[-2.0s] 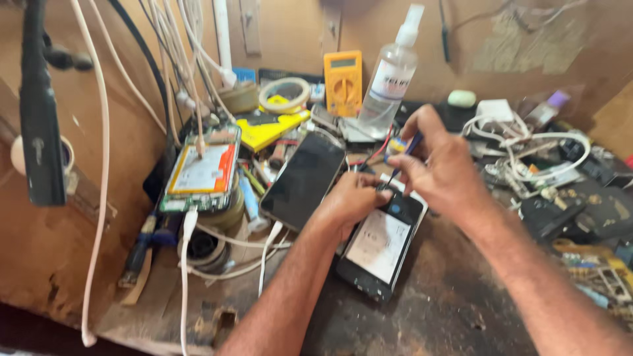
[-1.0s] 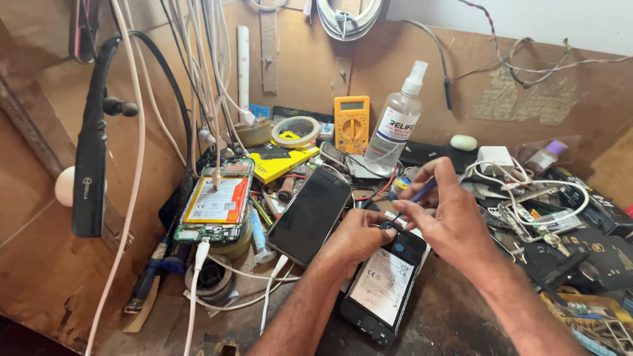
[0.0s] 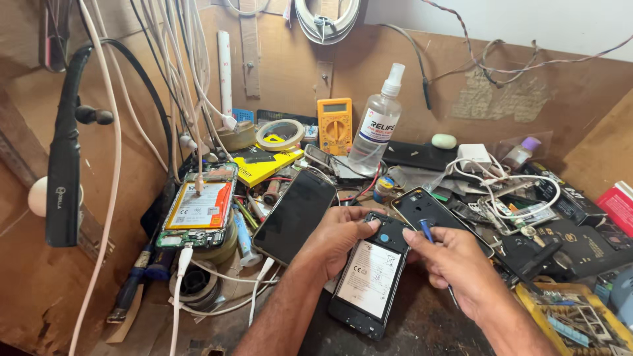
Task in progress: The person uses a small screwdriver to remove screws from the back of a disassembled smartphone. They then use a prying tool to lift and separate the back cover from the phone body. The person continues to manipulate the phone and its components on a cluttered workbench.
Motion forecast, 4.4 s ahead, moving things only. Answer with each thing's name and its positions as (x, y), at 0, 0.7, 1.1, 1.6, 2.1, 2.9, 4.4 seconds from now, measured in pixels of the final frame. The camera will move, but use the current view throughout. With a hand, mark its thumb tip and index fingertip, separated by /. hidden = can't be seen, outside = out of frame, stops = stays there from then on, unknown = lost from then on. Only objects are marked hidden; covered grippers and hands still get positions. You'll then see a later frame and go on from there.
opened black smartphone with white battery label: (371, 276) (372, 261) (330, 242) (328, 244) (326, 244) (347, 251) (355, 249)
small blue screwdriver: (437, 257) (467, 251) (395, 246) (391, 247) (355, 202) (370, 212) (388, 176)
left hand: (378, 223)/(384, 215) (378, 227)/(381, 222) (337, 215)/(341, 211) (334, 222)/(343, 213) (333, 220)/(337, 211) (355, 228)/(357, 215) (358, 221)/(363, 214)
right hand: (414, 236)/(415, 250) (432, 242)/(431, 246) (371, 245)/(386, 246) (371, 238)/(384, 242) (335, 199)/(338, 198) (355, 215)/(353, 205) (382, 183)/(381, 178)

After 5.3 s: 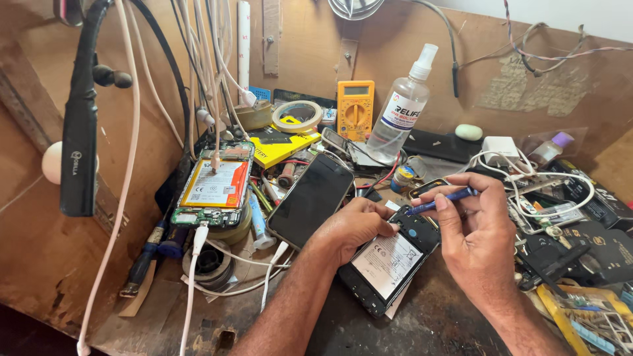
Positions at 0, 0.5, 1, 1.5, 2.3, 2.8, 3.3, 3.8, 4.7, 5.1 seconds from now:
small blue screwdriver: (435, 204) (434, 204) (434, 203) (430, 202) (420, 185) (419, 185) (422, 185) (423, 187) (420, 184) (417, 186)
left hand: (399, 230)/(401, 222) (397, 230)/(398, 219) (397, 229)/(400, 220) (395, 229)/(394, 216) (396, 232)/(404, 224) (397, 228)/(396, 216) (395, 226)/(387, 211) (396, 225)/(390, 213) (392, 227)/(398, 222) (393, 226)/(397, 223)
right hand: (441, 199)/(451, 181) (440, 200)/(450, 182) (440, 201)/(449, 183) (427, 195)/(439, 182) (406, 188)/(420, 174) (403, 188)/(416, 177) (404, 188)/(420, 181) (407, 190)/(423, 181) (405, 189)/(419, 176) (403, 191)/(421, 175)

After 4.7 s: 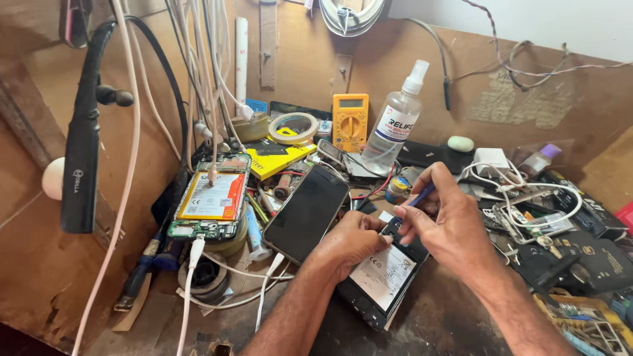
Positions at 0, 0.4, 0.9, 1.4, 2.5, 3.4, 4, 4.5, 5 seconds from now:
small blue screwdriver: (415, 201) (412, 202) (431, 206) (469, 265) (512, 256) (463, 231) (462, 271) (469, 280) (468, 283)
left hand: (388, 242)/(394, 237) (389, 241)/(394, 238) (390, 242)/(395, 234) (397, 243)/(399, 226) (391, 237)/(389, 220) stops
right hand: (400, 205)/(414, 192) (398, 207)/(416, 191) (428, 196)/(440, 195) (457, 241)/(452, 255) (482, 247)/(480, 251) (442, 226)/(453, 223) (437, 265)/(446, 269) (442, 275)/(451, 276) (441, 279)/(450, 279)

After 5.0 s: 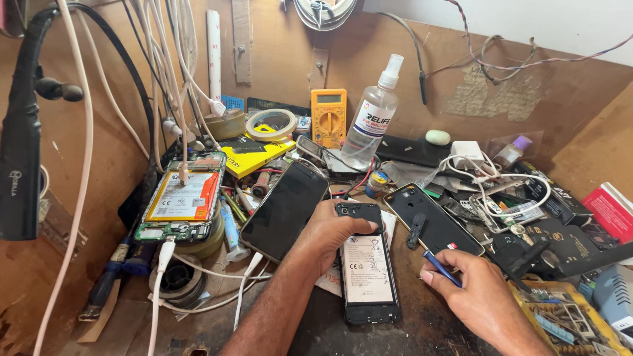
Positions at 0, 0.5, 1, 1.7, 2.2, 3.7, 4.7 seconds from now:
small blue screwdriver: (448, 276) (444, 279) (453, 259) (406, 230) (404, 230) (402, 235) (436, 222)
left hand: (373, 226)/(371, 214) (373, 224)/(364, 202) (375, 227)/(368, 205) (374, 229)/(365, 206) (373, 228)/(366, 209) (375, 231)/(372, 214) (376, 236)/(371, 217)
right hand: (423, 272)/(432, 271) (418, 273)/(432, 267) (436, 252)/(444, 256) (391, 226)/(392, 229) (388, 228)/(389, 229) (385, 229)/(393, 230) (433, 218)/(434, 211)

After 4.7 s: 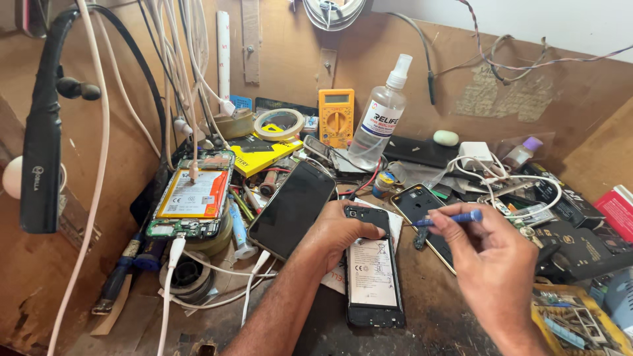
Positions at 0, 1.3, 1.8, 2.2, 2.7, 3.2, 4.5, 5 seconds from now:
small blue screwdriver: (441, 221) (427, 230) (413, 219) (410, 216) (409, 213) (413, 215) (452, 263) (440, 278)
left hand: (381, 234)/(376, 215) (380, 234)/(372, 211) (380, 235)/(373, 214) (379, 237)/(373, 215) (378, 237)/(369, 215) (376, 236)/(367, 213) (372, 220)/(369, 207) (372, 227)/(369, 208)
right hand: (438, 217)/(440, 210) (429, 227)/(443, 213) (408, 219)/(417, 207) (399, 213)/(413, 203) (400, 214)/(415, 204) (397, 212)/(418, 204) (429, 256)/(435, 259) (413, 271)/(425, 268)

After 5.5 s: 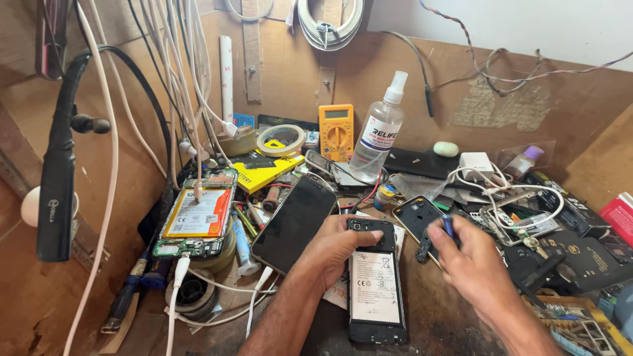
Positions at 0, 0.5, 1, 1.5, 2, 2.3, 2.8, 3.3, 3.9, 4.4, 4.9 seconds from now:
small blue screwdriver: (452, 238) (421, 229) (417, 231) (420, 234) (420, 238) (420, 237) (421, 233) (424, 235) (423, 237) (424, 236) (439, 219)
right hand: (432, 230)/(432, 245) (403, 217)/(400, 223) (400, 221)/(396, 227) (403, 222)/(401, 232) (400, 226)/(397, 231) (400, 226)/(397, 231) (398, 228)/(397, 232) (399, 226)/(400, 230) (397, 224)/(400, 234) (400, 231)/(404, 232) (418, 214)/(416, 221)

